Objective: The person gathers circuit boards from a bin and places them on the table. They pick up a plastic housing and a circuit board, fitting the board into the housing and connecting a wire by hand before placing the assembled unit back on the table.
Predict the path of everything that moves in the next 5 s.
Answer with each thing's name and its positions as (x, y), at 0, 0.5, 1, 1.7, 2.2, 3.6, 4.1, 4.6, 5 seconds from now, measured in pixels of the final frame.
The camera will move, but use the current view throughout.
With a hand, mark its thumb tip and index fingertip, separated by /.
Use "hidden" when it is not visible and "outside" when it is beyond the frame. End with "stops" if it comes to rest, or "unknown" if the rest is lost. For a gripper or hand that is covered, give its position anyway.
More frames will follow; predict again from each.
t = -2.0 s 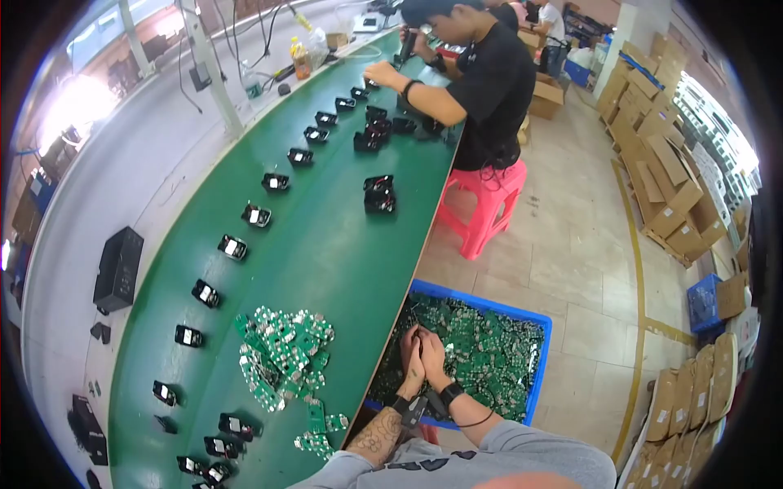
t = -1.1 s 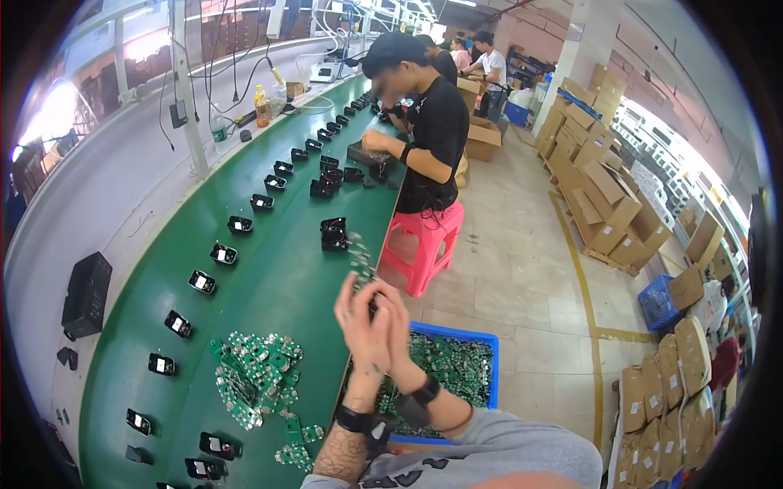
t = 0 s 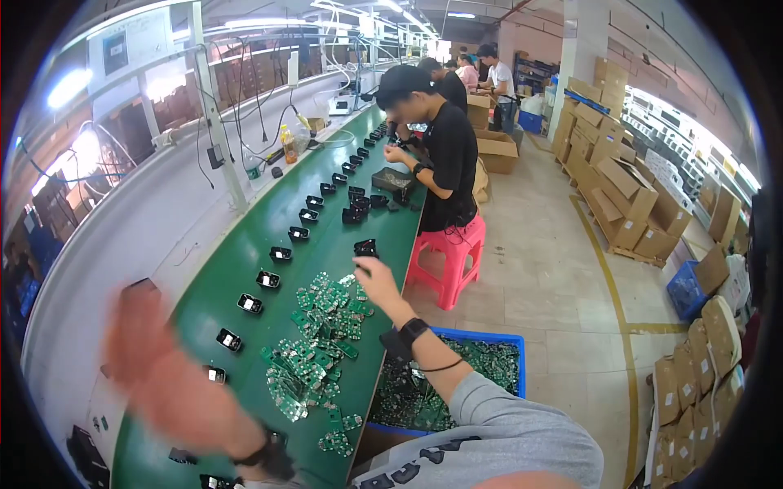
right hand: (356, 272)/(356, 258) (428, 207)/(411, 200) (519, 279)/(494, 260) (453, 312)/(436, 294) (445, 363)/(449, 339) (416, 389)/(430, 362) (414, 377)/(418, 366) (418, 374)/(423, 365) (423, 377)/(424, 369)

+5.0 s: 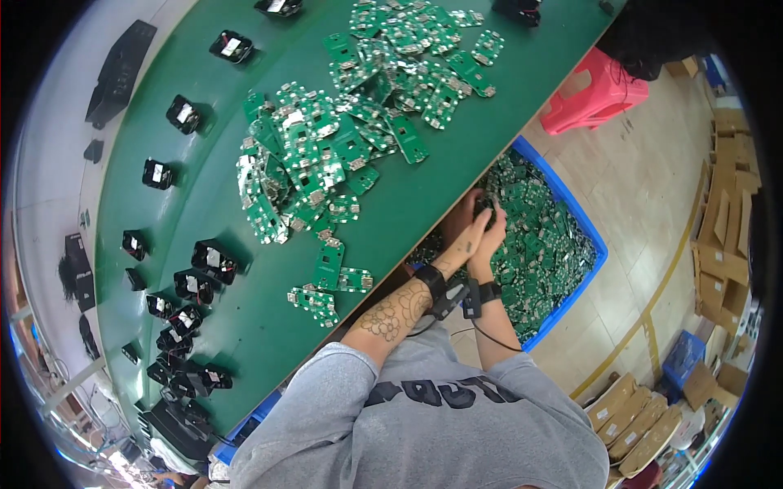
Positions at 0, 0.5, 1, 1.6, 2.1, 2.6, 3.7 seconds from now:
handful of green circuit boards: (485, 210) (593, 175) (390, 37) (405, 75) hidden hidden hidden
black housing with fitted board: (135, 279) (135, 279) (135, 279) (135, 279) (135, 279) (136, 290) (117, 336)
black plastic housing: (135, 244) (135, 244) (135, 244) (135, 244) (135, 244) (135, 244) (140, 266)
green circuit board: hidden hidden hidden hidden (547, 130) (430, 177) (267, 297)
left hand: (489, 212)/(481, 192) (602, 215)/(605, 175) (394, 62)/(378, 30) (397, 63)/(364, 29) (102, 241)/(116, 188) (120, 271)/(115, 274) (155, 244)/(143, 236)
right hand: (489, 211)/(497, 201) (549, 189)/(540, 167) (412, 70)/(415, 44) (494, 99)/(518, 77) (548, 146)/(550, 135) (436, 172)/(432, 159) (268, 293)/(263, 268)

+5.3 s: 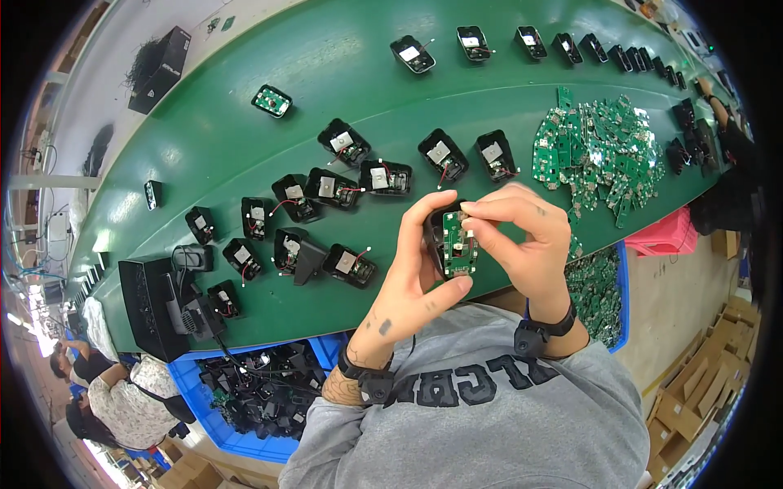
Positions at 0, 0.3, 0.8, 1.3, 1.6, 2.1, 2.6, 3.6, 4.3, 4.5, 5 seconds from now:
black plastic housing: (448, 241) (452, 245) (475, 241) (471, 242) (462, 228) (457, 246) (449, 230) (457, 252) (444, 290) (437, 280) (437, 236)
green circuit board: (459, 243) (456, 247) (472, 242) (464, 245) (457, 231) (454, 245) (452, 241) (464, 260) (438, 285) (429, 277) (448, 235)
left hand: (468, 282)/(446, 192) (479, 280)/(444, 186) (475, 264)/(445, 189) (465, 255)/(441, 202) (466, 245)/(432, 199) (455, 250)/(437, 199) (445, 255)/(418, 211) (454, 269)/(436, 230) (410, 268)/(416, 255) (392, 273)/(402, 243) (449, 254)/(418, 217)
right hand: (472, 225)/(470, 210) (473, 230)/(472, 204) (474, 233)/(462, 190) (462, 252)/(453, 197) (469, 253)/(478, 227) (472, 244)/(466, 242) (476, 250)/(483, 246) (489, 263)/(495, 264) (454, 298)/(450, 285) (452, 294)/(456, 286) (459, 237)/(464, 225)

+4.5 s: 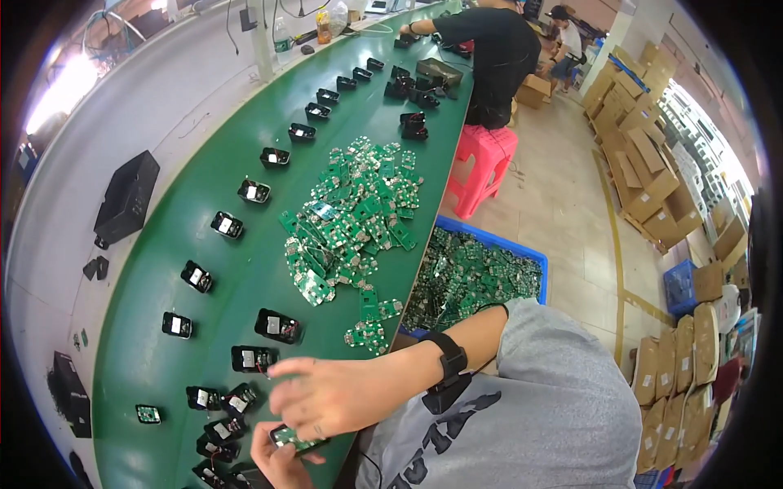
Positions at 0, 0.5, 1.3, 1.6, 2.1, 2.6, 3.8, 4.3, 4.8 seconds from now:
black plastic housing: (297, 438) (255, 431) (150, 409) (160, 388) (159, 402) (158, 421) stops
green circuit board: (296, 438) (257, 427) (152, 407) (160, 387) (158, 401) (157, 419) stops
black plastic housing: (177, 325) (177, 325) (177, 325) (177, 325) (177, 325) (177, 343) (276, 442) (278, 438) (281, 436)
green circuit board: hidden hidden hidden hidden hidden hidden (318, 374) (316, 411) (305, 413)
left hand: (286, 448)/(281, 424) (304, 411)/(263, 409) (163, 407)/(145, 393) (153, 382)/(150, 378) (178, 329)/(166, 342) (185, 335)/(170, 324) (297, 418)/(273, 402) (298, 418)/(275, 400) (299, 420)/(281, 396)
right hand: (319, 435)/(316, 429) (301, 395)/(292, 388) (334, 288)/(328, 280) (374, 330)/(364, 311) (398, 314)/(394, 300) (620, 426)/(659, 433) (310, 357)/(296, 353) (302, 392)/(292, 386) (301, 395)/(286, 389)

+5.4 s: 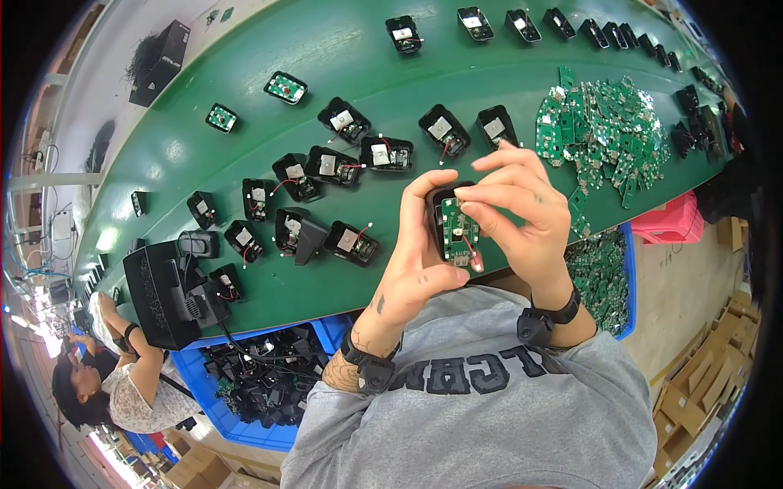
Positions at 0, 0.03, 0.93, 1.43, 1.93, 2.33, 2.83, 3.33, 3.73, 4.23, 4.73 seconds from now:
black plastic housing: (450, 224) (450, 223) (458, 227) (459, 219) (467, 228) (464, 219) (449, 196) (456, 204) (453, 195) (471, 224) (451, 212)
green circuit board: (459, 230) (459, 229) (463, 227) (462, 218) (467, 227) (462, 221) (448, 195) (455, 203) (452, 196) (470, 224) (460, 219)
left hand: (463, 274)/(443, 172) (465, 274)/(445, 172) (484, 258)/(454, 164) (480, 249)/(452, 161) (479, 238)/(473, 189) (467, 226)/(467, 188) (458, 212)/(439, 160) (450, 210)/(434, 164) (452, 206)/(421, 160) (465, 231)/(454, 187) (452, 236)/(427, 194)
right hand: (465, 210)/(465, 195) (465, 210)/(466, 195) (477, 206)/(476, 189) (475, 197)/(472, 149) (459, 227)/(455, 174) (454, 222)/(448, 175) (466, 232)/(462, 211) (475, 217)/(471, 193) (474, 211)/(475, 192) (493, 213)/(485, 216) (486, 232)/(489, 229)

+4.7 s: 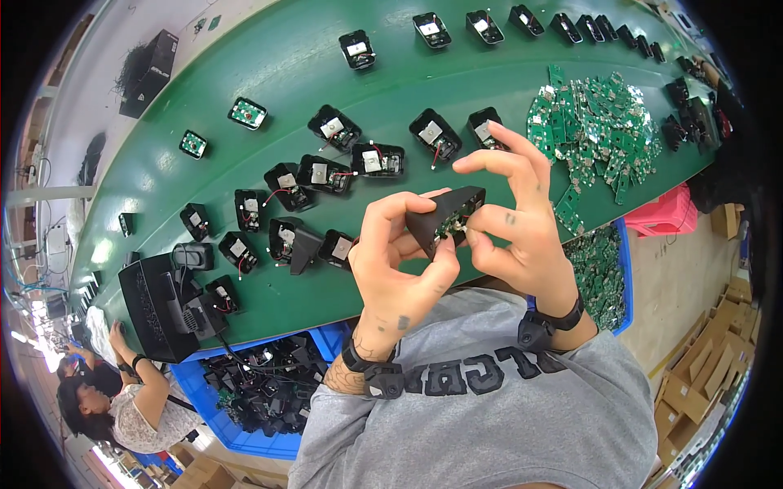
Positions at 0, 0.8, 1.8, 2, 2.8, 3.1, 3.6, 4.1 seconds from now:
black plastic housing: (445, 219) (445, 225) (422, 216) (408, 203) (413, 247) (417, 257) (412, 235) (430, 200)
green circuit board: (454, 225) (458, 231) (420, 212) (414, 209) (412, 247) (416, 256) (414, 237) (439, 204)
left hand: (447, 242)/(420, 201) (452, 244)/(428, 206) (449, 238)/(433, 210) (440, 222)/(414, 188) (418, 247)/(437, 249) (421, 251)/(437, 260) (428, 246)/(425, 204) (440, 220)/(417, 173)
right hand: (480, 236)/(484, 233) (483, 239)/(484, 236) (466, 231)/(475, 230) (459, 223)/(464, 216) (485, 269)/(461, 254) (483, 267)/(464, 248) (465, 251)/(472, 240) (462, 227)/(451, 206)

